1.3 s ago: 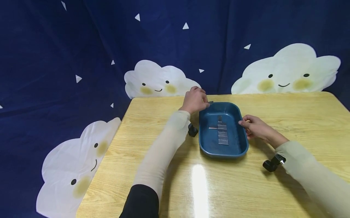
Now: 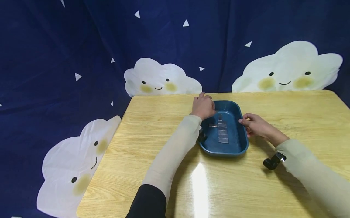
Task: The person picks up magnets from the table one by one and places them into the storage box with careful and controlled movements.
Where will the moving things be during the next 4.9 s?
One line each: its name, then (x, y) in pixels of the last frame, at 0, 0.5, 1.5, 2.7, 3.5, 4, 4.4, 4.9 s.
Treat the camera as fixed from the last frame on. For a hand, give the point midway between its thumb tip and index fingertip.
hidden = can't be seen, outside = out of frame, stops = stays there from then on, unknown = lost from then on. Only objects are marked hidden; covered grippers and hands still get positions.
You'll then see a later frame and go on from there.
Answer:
left hand: (215, 112) (214, 113) (212, 116) (212, 115) (209, 102) (201, 99) (191, 102) (187, 117)
right hand: (241, 122) (241, 122) (241, 122) (241, 122) (241, 122) (241, 122) (242, 128) (244, 135)

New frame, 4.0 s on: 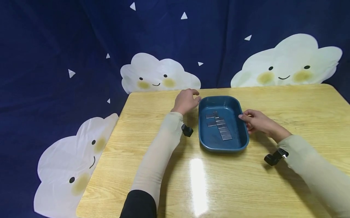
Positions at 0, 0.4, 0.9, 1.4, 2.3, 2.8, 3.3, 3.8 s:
blue plastic storage box: (223, 124) (223, 124) (223, 124) (223, 124) (221, 119) (220, 112) (218, 107) (217, 102)
left hand: (201, 96) (190, 98) (186, 114) (187, 118) (189, 117) (190, 119) (192, 120) (192, 120)
right hand: (241, 118) (242, 124) (244, 131) (245, 130) (242, 123) (240, 115) (238, 109) (236, 103)

